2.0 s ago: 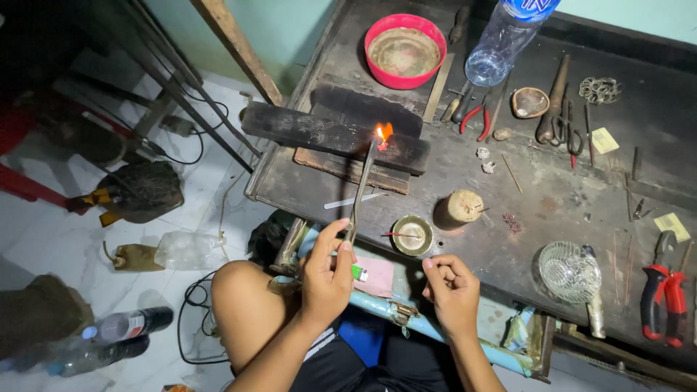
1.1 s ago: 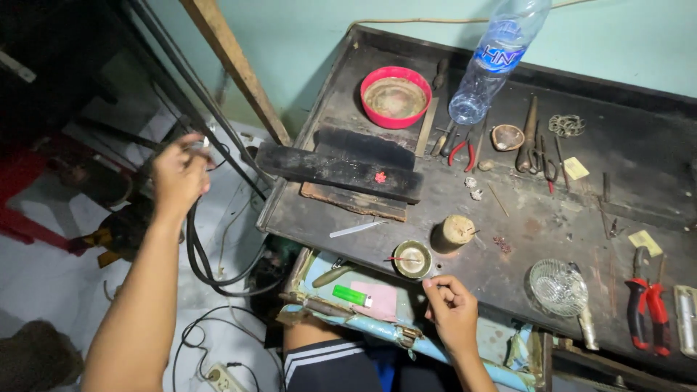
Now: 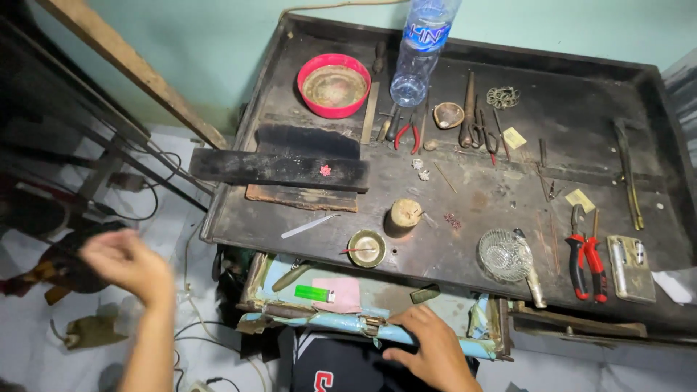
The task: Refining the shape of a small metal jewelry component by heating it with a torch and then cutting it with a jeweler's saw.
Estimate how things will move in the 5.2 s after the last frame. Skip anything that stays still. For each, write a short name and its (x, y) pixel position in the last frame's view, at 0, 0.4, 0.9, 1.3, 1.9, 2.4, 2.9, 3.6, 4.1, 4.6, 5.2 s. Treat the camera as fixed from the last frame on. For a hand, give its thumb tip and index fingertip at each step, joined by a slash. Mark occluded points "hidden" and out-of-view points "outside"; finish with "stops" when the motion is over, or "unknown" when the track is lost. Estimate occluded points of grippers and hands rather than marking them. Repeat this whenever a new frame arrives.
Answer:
small flower-shaped metal jewelry piece: (326, 170) (326, 170) (326, 170) (326, 170) (340, 168) (420, 194) (392, 133) (339, 94) (342, 69) (345, 32) hidden
metal tweezers: (308, 225) (318, 223) (290, 179) (297, 183) (316, 178) (392, 205) (372, 139) (325, 93) (327, 74) (331, 43) (323, 74)
light blue workbench drawer: (376, 305) (378, 326) stops
left hand: (127, 238)/(118, 238) (310, 228)/(309, 226) (284, 183)/(288, 183) (291, 186)/(298, 188) (302, 185)/(306, 182) (364, 215)/(374, 210) (353, 135)/(358, 140) (316, 85)/(299, 76) (313, 68)/(319, 59) (323, 52)/(316, 62) (319, 94)/(316, 87)
right hand: (381, 353)/(388, 324) (387, 369)/(390, 360) outside/(385, 391) (400, 374)/(400, 352) (427, 346)/(425, 333) (460, 310)/(464, 316) (459, 308)/(463, 318) stops

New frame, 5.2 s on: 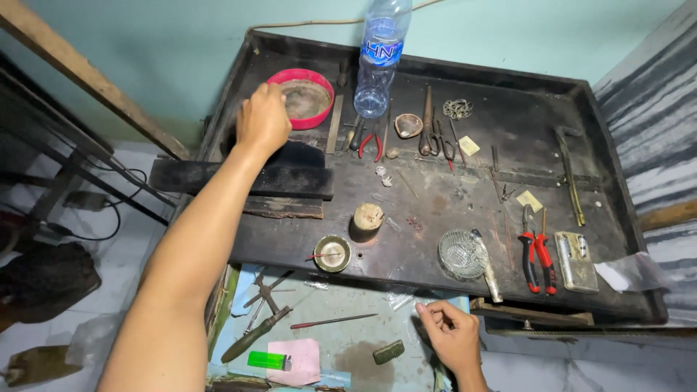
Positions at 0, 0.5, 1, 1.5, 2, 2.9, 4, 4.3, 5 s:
small flower-shaped metal jewelry piece: hidden hidden hidden (388, 244) (390, 244) (375, 259) (374, 260) (376, 260) (473, 187)
metal tweezers: (278, 83) (269, 109) (310, 175) (355, 248) (275, 232) stops
left hand: (279, 104)/(277, 98) (260, 119)/(261, 123) (330, 220)/(329, 229) (335, 258)/(338, 259) (331, 236)/(338, 231) (365, 253)/(366, 252) (368, 260)/(369, 260) (369, 258)/(372, 259) (359, 250)/(363, 248)
right hand: (420, 308)/(426, 321) (420, 309)/(425, 321) (412, 295)/(415, 277) (385, 256)/(393, 243) (385, 253)/(395, 237) (370, 266)/(378, 254) (376, 263)/(377, 260) (379, 261)/(379, 259) (468, 190)/(469, 177)

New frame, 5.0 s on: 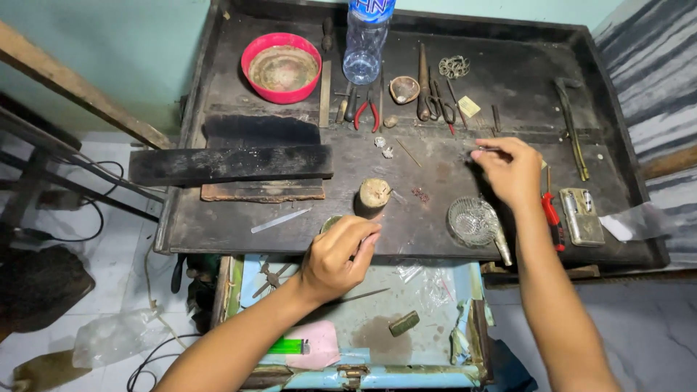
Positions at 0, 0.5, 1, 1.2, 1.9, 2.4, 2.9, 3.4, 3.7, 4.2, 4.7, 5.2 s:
small flower-shaped metal jewelry piece: (480, 150) (422, 192) (418, 203) (417, 206) (435, 173) (427, 179) (426, 189) (431, 194) (430, 194) (431, 193) (427, 187) (434, 180)
thin needle file with red handle: (357, 296) (367, 295) (372, 294) (375, 304) (415, 208) (406, 210) (406, 211) (404, 217) (403, 217) (403, 217) (406, 212) (412, 213)
left hand: (377, 232)/(382, 230) (404, 300)/(398, 293) (342, 303)/(352, 305) (349, 304)/(354, 311) (407, 229)/(419, 188) (397, 222)/(412, 186) (398, 228)/(410, 192) (396, 230)/(416, 197) (397, 230)/(418, 196) (397, 229)/(418, 194) (400, 230)/(413, 196) (401, 231)/(416, 212)
right hand: (476, 155)/(478, 141) (421, 196)/(434, 196) (422, 209)/(449, 198) (419, 211)/(446, 199) (430, 175)/(470, 161) (416, 178)/(438, 182) (414, 189)/(435, 190) (419, 192)/(439, 198) (418, 192)/(438, 197) (419, 191)/(440, 197) (415, 188)/(437, 193) (425, 182)/(455, 176)

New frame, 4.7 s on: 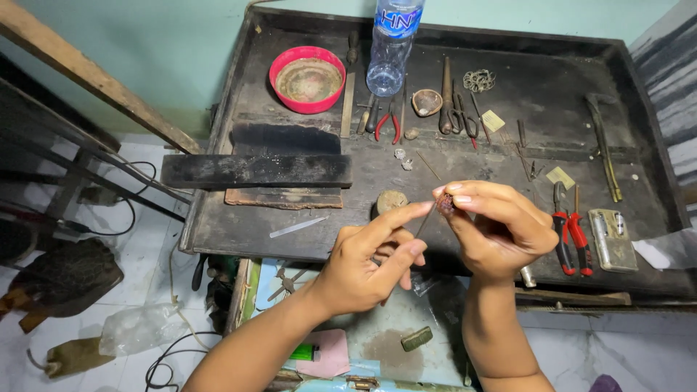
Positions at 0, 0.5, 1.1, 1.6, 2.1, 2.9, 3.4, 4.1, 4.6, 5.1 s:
small flower-shaped metal jewelry piece: (444, 201) (451, 195) (453, 200) (462, 205) (461, 206) (453, 191) (433, 236) (447, 277) (448, 236) (418, 198)
thin needle file with red handle: (421, 225) (428, 226) (427, 282) (408, 304) (400, 311) (387, 322) stops
small metal cup with red brush: (355, 241) (355, 241) (355, 241) (355, 241) (355, 241) (364, 244) (395, 160) (499, 151) (492, 153) (492, 153)
left hand: (415, 243)/(430, 210) (416, 244)/(432, 226) (412, 289)/(430, 280) (393, 308)/(403, 298) (373, 319)/(379, 318) (365, 262)/(359, 225) (391, 181)/(384, 141) (496, 166)/(497, 141) (471, 133)/(470, 104) (300, 325)/(292, 313)
right hand: (432, 202)/(453, 208) (442, 197)/(473, 192) (449, 195)/(467, 199) (458, 202)/(480, 202) (458, 207)/(480, 202) (458, 193)/(462, 186) (432, 243)/(438, 240) (455, 286)/(456, 280) (452, 245)/(456, 237) (427, 199)/(425, 193)

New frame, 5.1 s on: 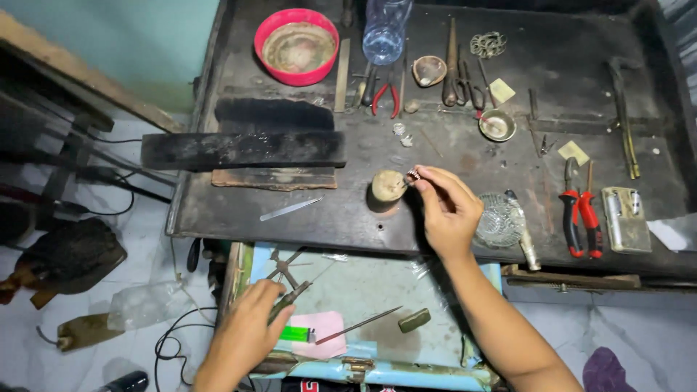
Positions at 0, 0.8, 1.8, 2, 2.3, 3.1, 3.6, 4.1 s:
jeweler's saw: (288, 283) (333, 282) (419, 194) (419, 195) (419, 195) (419, 189) stops
left hand: (291, 309)/(283, 297) (294, 368)/(298, 351) (375, 242)/(383, 215) (374, 242)/(383, 215) (373, 246)/(383, 216) (380, 242)/(389, 221) stops
right hand: (421, 178)/(419, 172) (406, 183)/(404, 180) (408, 183)/(408, 181) stops

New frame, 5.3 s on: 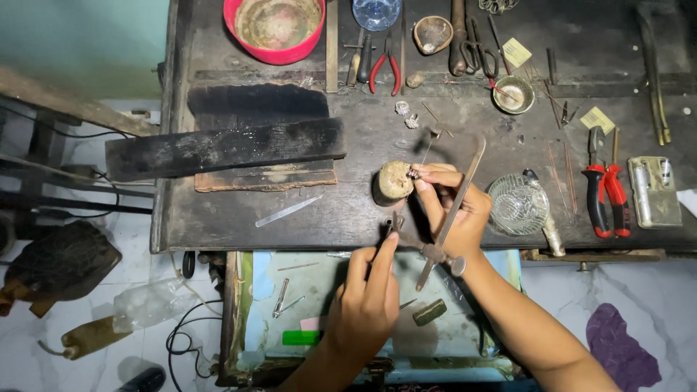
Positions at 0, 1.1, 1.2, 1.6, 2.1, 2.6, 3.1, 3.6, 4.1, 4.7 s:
jeweler's saw: (431, 212) (435, 213) (436, 212) (436, 212) (430, 224) (427, 236) (430, 222) (424, 227) (413, 231) (379, 221)
left hand: (381, 264)/(395, 237) (388, 266)/(396, 239) (388, 264)/(397, 237) (390, 264)/(397, 237) (385, 276)/(392, 250) (381, 286)/(388, 258) (388, 273)/(390, 250) (382, 280)/(388, 249) (378, 284)/(384, 253) (374, 286)/(378, 260)

